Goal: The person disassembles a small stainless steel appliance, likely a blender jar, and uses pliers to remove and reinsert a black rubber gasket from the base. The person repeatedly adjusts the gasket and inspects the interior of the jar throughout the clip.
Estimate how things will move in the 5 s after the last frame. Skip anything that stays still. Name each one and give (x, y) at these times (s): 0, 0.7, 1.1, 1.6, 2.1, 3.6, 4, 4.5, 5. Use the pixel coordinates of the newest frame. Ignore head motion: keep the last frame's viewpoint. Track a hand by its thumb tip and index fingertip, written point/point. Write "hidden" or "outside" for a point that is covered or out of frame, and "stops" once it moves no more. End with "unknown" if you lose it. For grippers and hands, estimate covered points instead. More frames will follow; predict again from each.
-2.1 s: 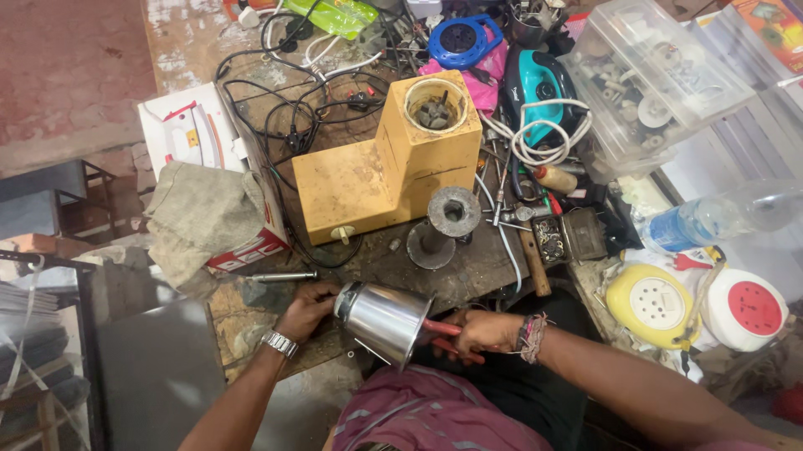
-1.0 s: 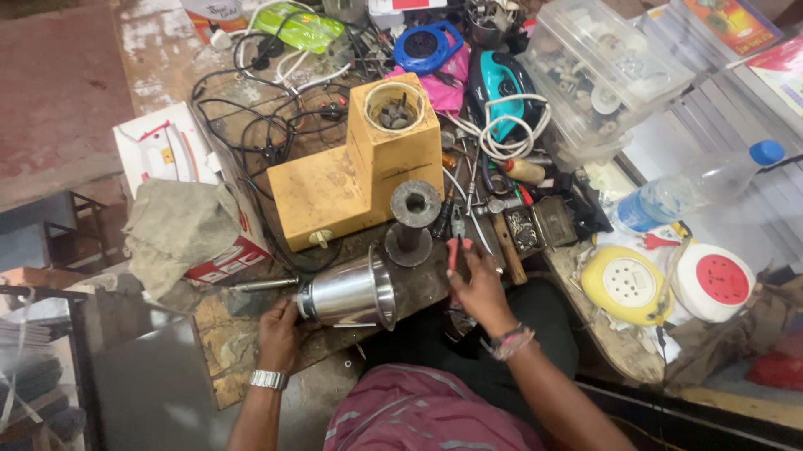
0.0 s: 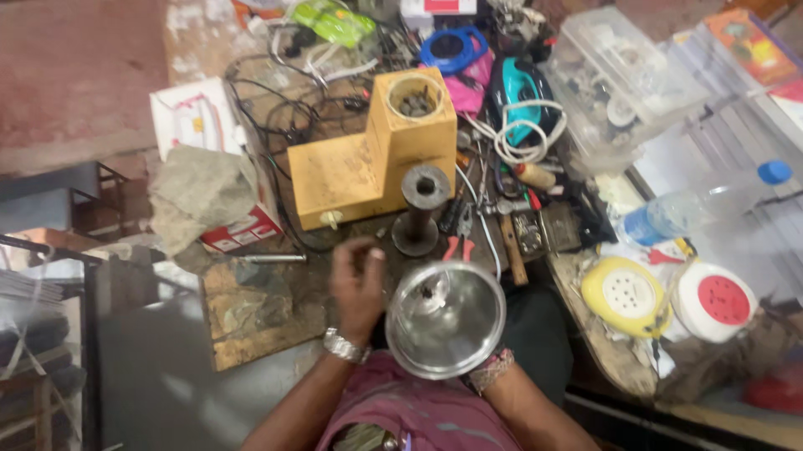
stainless steel blender jar: (445, 318) (384, 303) (379, 301) (375, 305) (356, 299) (373, 294) (369, 333) (370, 341) (358, 297)
black rubber coupler: hidden (427, 275) (418, 272) (417, 272) (415, 272) (423, 258) (422, 304) (429, 319) (409, 272)
left hand: (378, 250)/(370, 239) (417, 303)/(421, 278) (412, 296)/(420, 268) (349, 284)/(378, 273) (378, 297)/(384, 263) (405, 300)/(407, 262) (407, 343)/(414, 304) (407, 353)/(416, 311) (396, 317)/(394, 268)
right hand: (447, 271)/(426, 260) (418, 301)/(462, 231) (404, 309)/(450, 222) (416, 283)/(413, 242) (450, 268)/(449, 219) (424, 298)/(422, 227) (431, 323)/(424, 289) (433, 332)/(446, 316) (420, 315)/(410, 250)

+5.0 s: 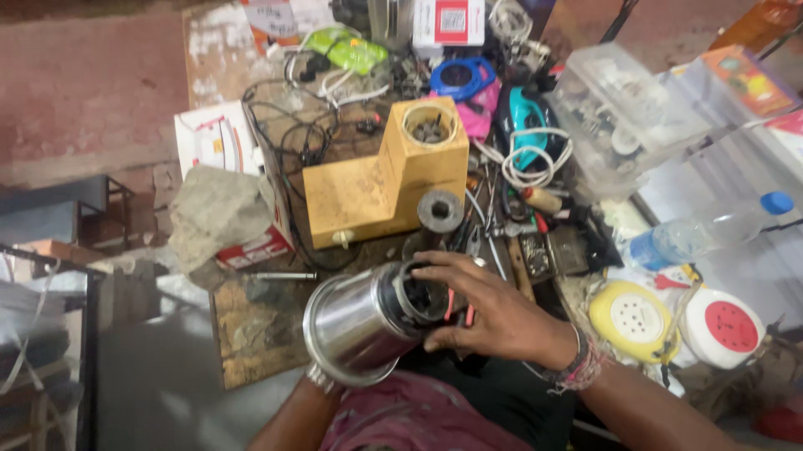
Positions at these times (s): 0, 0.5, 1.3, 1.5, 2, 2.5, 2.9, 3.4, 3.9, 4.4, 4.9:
stainless steel blender jar: (370, 318) (383, 321) (379, 313) (380, 311) (378, 310) (381, 308) stops
black rubber coupler: (420, 294) (414, 299) (409, 293) (409, 289) (407, 286) (410, 287) (410, 289) (413, 290) (410, 283) (409, 279) (413, 276)
left hand: (405, 339)/(404, 290) (421, 323)/(428, 289) (429, 321)/(427, 276) (426, 316)/(427, 273) (426, 316)/(422, 270) (429, 318)/(424, 271) (429, 320)/(424, 273) (431, 321)/(426, 273) (430, 318)/(423, 273) (432, 315)/(423, 268) (439, 315)/(426, 266)
right hand: (434, 339)/(425, 274) (425, 344)/(438, 308) (428, 332)/(418, 256) (426, 330)/(418, 257) (428, 324)/(416, 252) (426, 325)/(416, 250) (425, 327)/(414, 251) (430, 328)/(412, 249) (425, 327)/(411, 250) (421, 319)/(415, 248) (425, 319)/(420, 245)

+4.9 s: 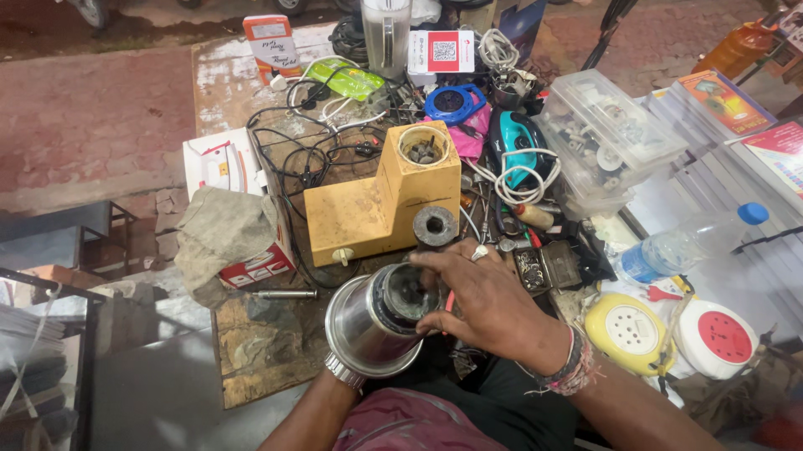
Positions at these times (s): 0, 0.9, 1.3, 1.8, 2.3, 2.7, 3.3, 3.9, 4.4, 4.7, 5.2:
stainless steel blender jar: (381, 319) (382, 330) (378, 333) (362, 340) (355, 347) (352, 343) (363, 339) (383, 324) (386, 324) (381, 326) (378, 320)
black rubber coupler: (409, 291) (436, 260) (431, 226) (431, 226) (431, 226) (431, 226) (431, 226) (431, 226) (431, 226) (430, 224) (410, 280)
small metal washer: hidden hidden hidden hidden hidden hidden (516, 252) (415, 299) (420, 302) (408, 300) hidden
left hand: (436, 330)/(423, 282) (419, 324)/(424, 292) (424, 343)/(416, 300) (387, 336)/(379, 309) (369, 333)/(366, 312) (367, 333)/(366, 313) (392, 334)/(391, 308) (435, 327)/(432, 292) (434, 323)/(430, 285) (428, 324)/(424, 284) (422, 321)/(414, 277)
right hand: (421, 332)/(415, 260) (449, 275)/(440, 249) (471, 253)/(475, 218) (539, 269)/(538, 261) (525, 267)/(525, 264) (527, 268)/(531, 265) (519, 256)/(515, 257) (432, 305)/(422, 293) (442, 297)/(432, 278) (440, 248)/(426, 221) (423, 281)/(417, 267)

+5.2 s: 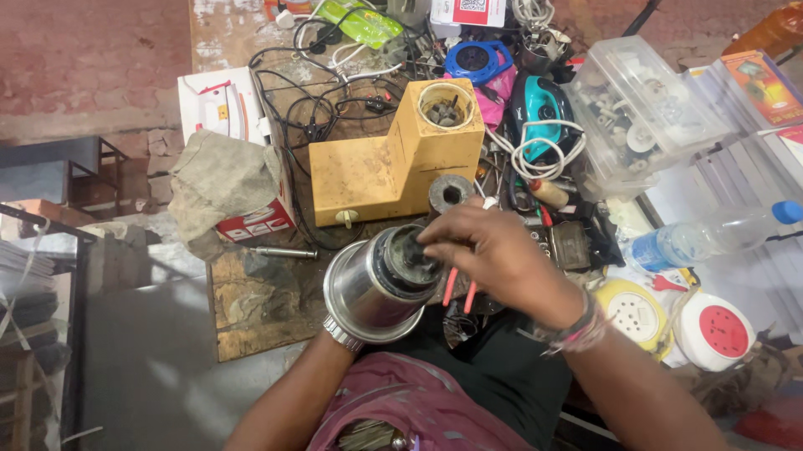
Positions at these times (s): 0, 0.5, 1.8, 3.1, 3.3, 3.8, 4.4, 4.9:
stainless steel blender jar: (380, 286) (380, 285) (366, 305) (375, 294) (379, 300) (376, 296) (373, 293) (371, 285)
black rubber coupler: (422, 249) (418, 261) (428, 269) (429, 267) (433, 284) (434, 269) (427, 266) (432, 252)
left hand: (425, 290)/(421, 245) (432, 299)/(425, 244) (393, 293)/(400, 263) (425, 296)/(428, 257) (424, 315)/(426, 272) (423, 294)/(425, 259) (431, 296)/(434, 256) (408, 280)/(410, 248)
right hand: (436, 251)/(430, 236) (438, 271)/(423, 248) (436, 278)/(427, 261) (434, 283)/(443, 260) (450, 286)/(427, 272) (438, 286)/(431, 265) (446, 274)/(434, 253) (436, 265)/(444, 244)

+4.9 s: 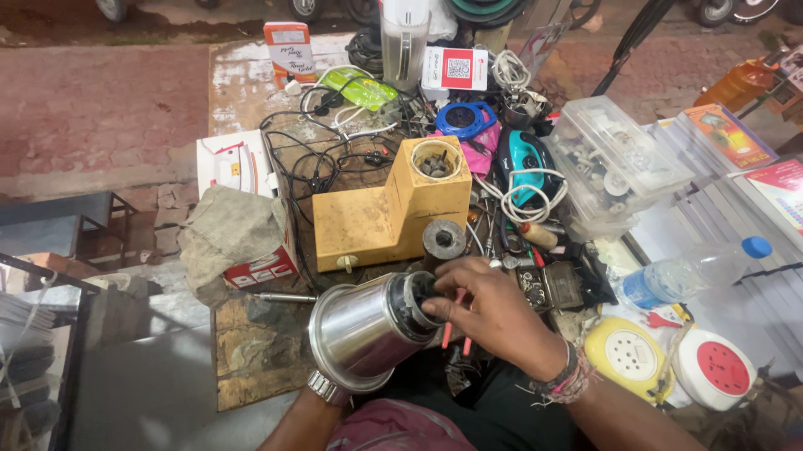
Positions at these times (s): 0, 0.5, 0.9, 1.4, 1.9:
black rubber coupler: (427, 296) (425, 298) (406, 293) (422, 310) (431, 297)
left hand: (406, 324)/(407, 293) (386, 321)/(386, 291) (390, 328)/(404, 302) (394, 335)/(397, 302) (397, 320)/(401, 293)
right hand: (431, 309)/(438, 288) (427, 311)/(421, 297) (431, 311)/(429, 298) (441, 322)/(422, 314) (435, 312)/(430, 300)

